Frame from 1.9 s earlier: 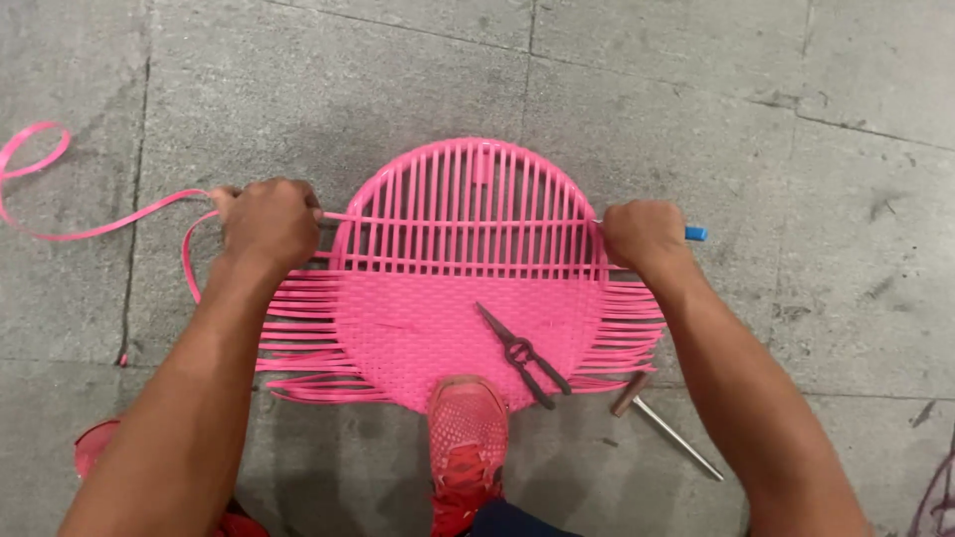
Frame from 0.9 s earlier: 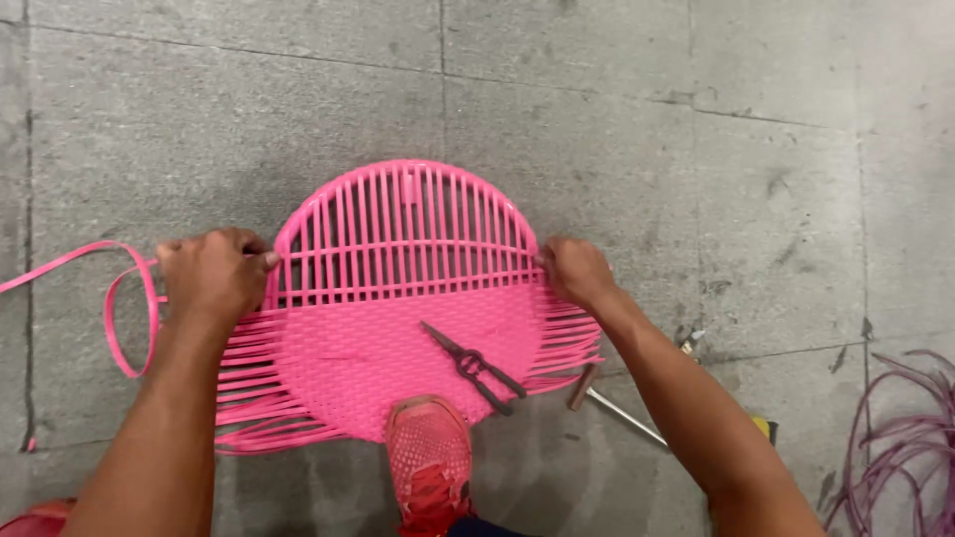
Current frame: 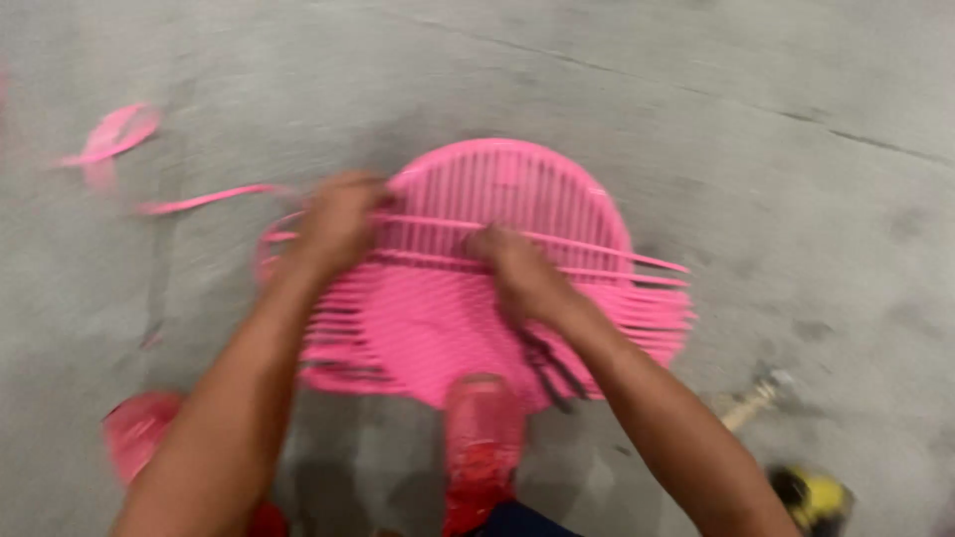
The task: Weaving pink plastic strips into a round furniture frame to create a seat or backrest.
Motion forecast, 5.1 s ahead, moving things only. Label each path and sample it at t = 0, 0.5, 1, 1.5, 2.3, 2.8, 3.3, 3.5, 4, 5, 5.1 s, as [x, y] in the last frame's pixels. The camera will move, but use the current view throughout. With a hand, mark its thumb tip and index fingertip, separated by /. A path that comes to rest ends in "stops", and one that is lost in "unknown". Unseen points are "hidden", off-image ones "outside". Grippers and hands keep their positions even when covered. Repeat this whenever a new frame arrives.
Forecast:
black snips: [534, 351] [534, 351] [534, 351] [534, 351] [534, 351] [534, 351] [528, 346] [558, 349] [299, 341] [495, 350] [495, 350]
blue-handled metal weaving tool: [513, 237] [452, 222] [497, 225] [538, 229] [596, 234] [608, 242] [588, 328] [581, 362] [340, 387] hidden hidden
long pink plastic strip: [276, 191] [272, 186] [268, 206] [264, 196] [244, 203] [239, 193] [209, 206] [107, 216] [6, 282] [184, 294] [204, 290]
left hand: [370, 208]/[380, 202] [380, 228]/[387, 221] [449, 238]/[449, 233] [471, 245]/[470, 231] [530, 272]/[537, 270] [506, 305]/[516, 291] [321, 231]/[317, 215] [234, 237]/[235, 232] [180, 274]/[172, 270] [374, 329]/[364, 327] [391, 347]/[386, 338]
right hand: [488, 265]/[474, 261] [467, 241]/[434, 228] [481, 264]/[449, 247] [531, 229]/[510, 233] [607, 243]/[577, 232] [603, 266]/[587, 255] [522, 368]/[546, 300] [549, 377]/[552, 320] [291, 357]/[280, 341] [455, 378]/[445, 359] [439, 368]/[419, 338]

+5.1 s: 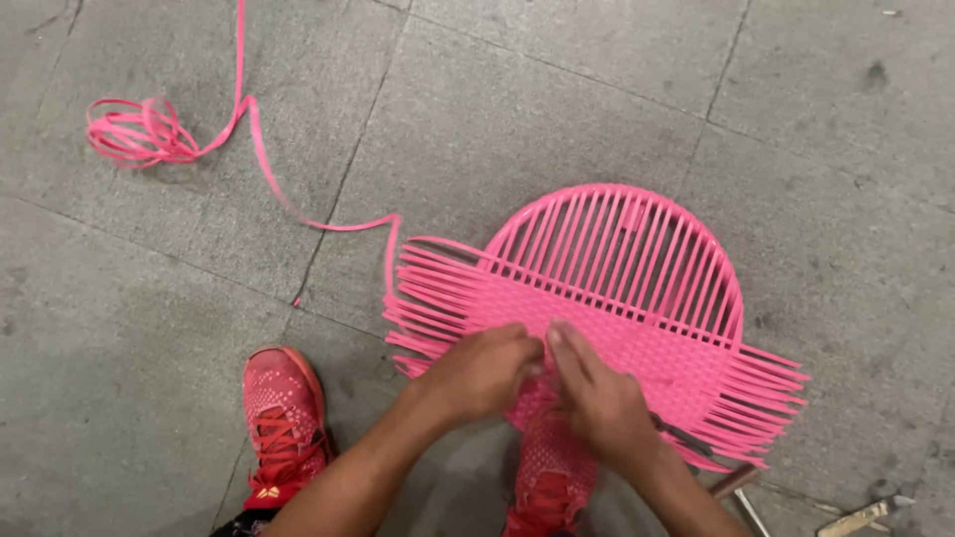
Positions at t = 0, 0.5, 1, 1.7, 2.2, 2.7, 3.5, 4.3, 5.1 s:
blue-handled metal weaving tool: hidden hidden [583, 241] [553, 216] [574, 215] [616, 226] [637, 236] [734, 253] [750, 280]
long pink plastic strip: [391, 268] [383, 246] [385, 188] [401, 203] [406, 206] [386, 199] [392, 189] [376, 178] [384, 192]
left hand: [527, 356]/[522, 347] [500, 289]/[499, 282] [471, 210]/[472, 212] [486, 216]/[484, 217] [488, 222]/[478, 220] [456, 213]/[460, 213] [461, 214]/[471, 214] [458, 208]/[462, 211] [467, 212]/[468, 214]
right hand: [563, 390]/[553, 356] [561, 301]/[561, 305] [526, 231]/[541, 233] [524, 227]/[548, 242] [539, 233]/[578, 212] [570, 240]/[615, 223] [600, 250]/[647, 232] [671, 276]/[726, 265] [755, 277]/[739, 274]

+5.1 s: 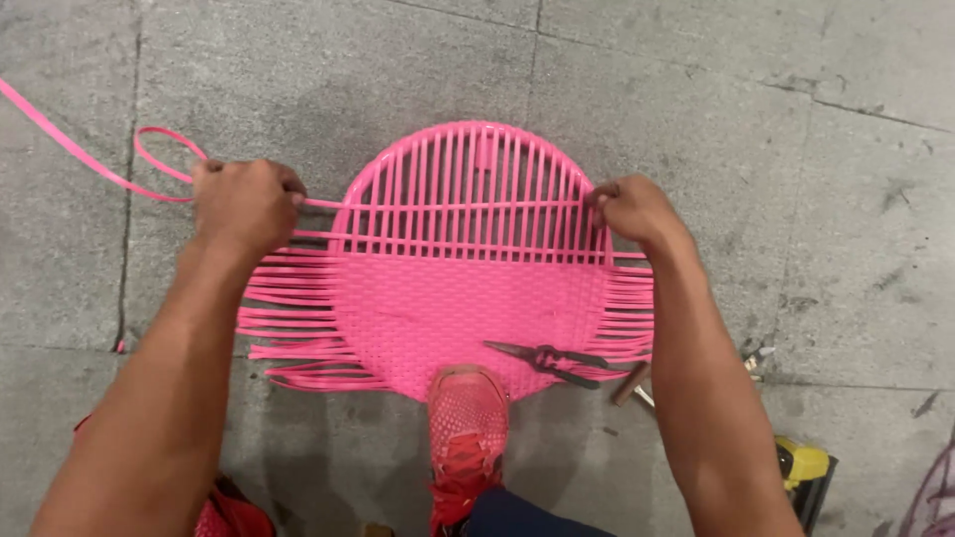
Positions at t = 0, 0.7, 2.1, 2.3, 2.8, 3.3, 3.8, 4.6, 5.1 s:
blue-handled metal weaving tool: [600, 200] [618, 217] [640, 197] [645, 201] [688, 243] [630, 213] [727, 180] hidden hidden
long pink plastic strip: [176, 198] [214, 199] [212, 200] [199, 201] [188, 198] [210, 193] [206, 202] [249, 208] [245, 227]
left hand: [297, 198]/[299, 199] [320, 202]/[325, 202] [330, 205]/[333, 207] [314, 197]/[314, 198] [304, 193]/[305, 196] [327, 202]/[328, 200] [323, 203]/[327, 202] [357, 211]/[377, 214] [392, 227]/[397, 222]
right hand: [603, 197]/[589, 196] [598, 215]/[608, 228] [618, 206]/[635, 211] [615, 200]/[636, 207] [627, 229]/[630, 224] [628, 223]/[629, 215] [705, 207]/[714, 181] [449, 218]/[423, 215] [449, 243]/[416, 238]

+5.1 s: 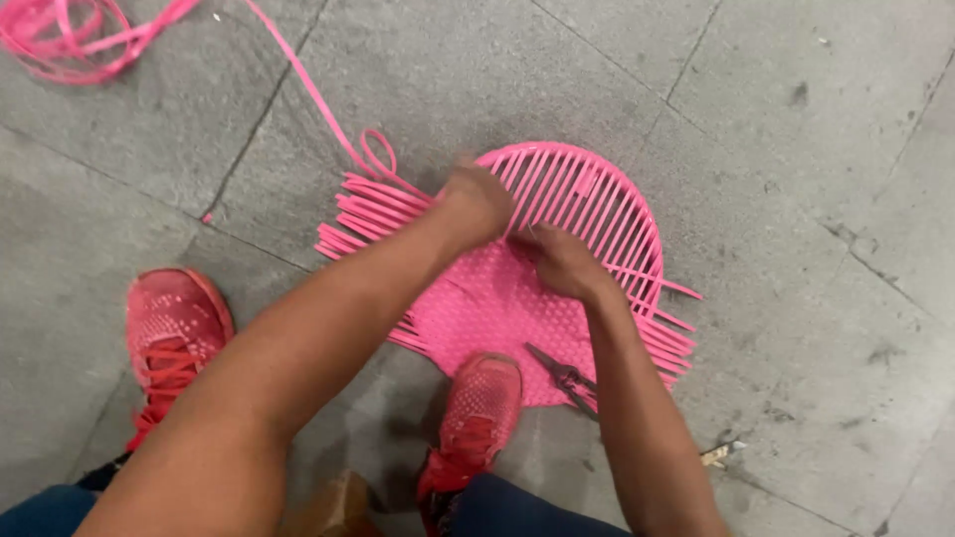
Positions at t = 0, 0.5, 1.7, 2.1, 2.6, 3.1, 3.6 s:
black snips: [566, 377] [566, 377] [566, 377] [566, 377] [559, 387] [453, 345] [399, 269]
long pink plastic strip: [366, 167] [380, 161] [353, 145] [336, 124] [325, 99] [233, 43] [256, 94]
left hand: [494, 224]/[497, 221] [542, 261]/[550, 244] [591, 286]/[591, 280] [529, 338]/[549, 311] [401, 170]/[416, 161] [340, 162]/[335, 162] [362, 189]/[351, 188]
right hand: [543, 260]/[515, 243] [642, 273]/[615, 250] [659, 310]/[639, 290] [622, 361]/[611, 326] [550, 396]/[571, 361] [443, 354]/[433, 338] [385, 255]/[373, 280]

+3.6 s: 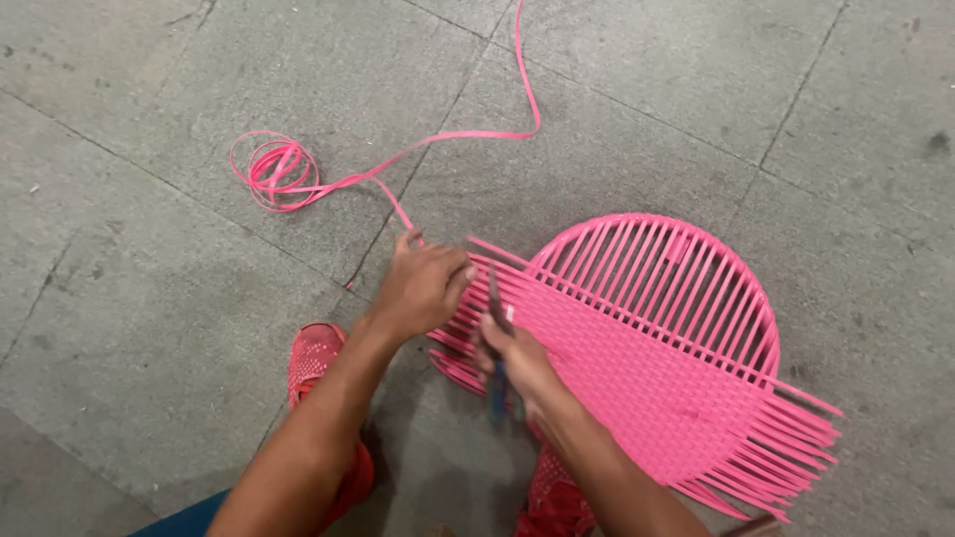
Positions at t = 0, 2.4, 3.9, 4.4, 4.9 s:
black snips: [498, 331] [666, 462] stops
blue-handled metal weaving tool: [498, 391] hidden [777, 455] hidden hidden
long pink plastic strip: [403, 215] [340, 246] [324, 262] [271, 179] [421, 265]
left hand: [469, 270]/[462, 271] [245, 285]/[240, 289] [225, 203]/[229, 208] [290, 239]/[297, 205] [522, 311]/[523, 306]
right hand: [488, 322]/[479, 344] [885, 342]/[878, 358] [813, 420]/[814, 429] [674, 374]/[664, 381] [574, 335]/[581, 340]

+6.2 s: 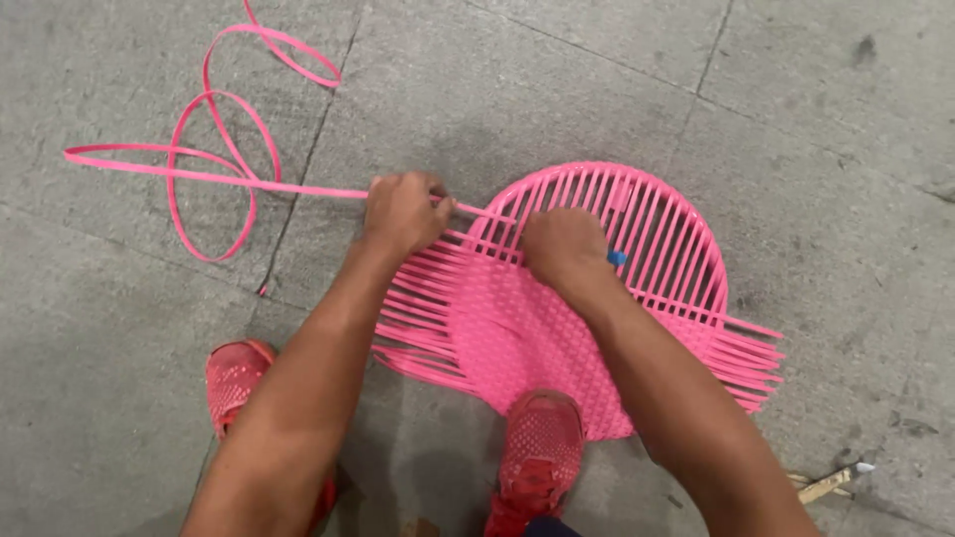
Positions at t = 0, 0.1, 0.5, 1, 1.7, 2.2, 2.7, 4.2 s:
blue-handled metal weaving tool: [588, 251] [590, 249] [604, 252] [604, 256] [656, 280] [688, 295] [727, 312] [765, 290]
long pink plastic strip: [343, 192] [346, 191] [347, 191] [362, 180] [355, 165] [369, 167] [362, 152] [367, 171]
right hand: [524, 239]/[537, 244] [534, 244]/[546, 248] [554, 246]/[565, 252] [573, 244]/[588, 263] [602, 257]/[622, 274] [627, 266]/[646, 284] [658, 282]/[681, 301] [731, 288]/[752, 300]

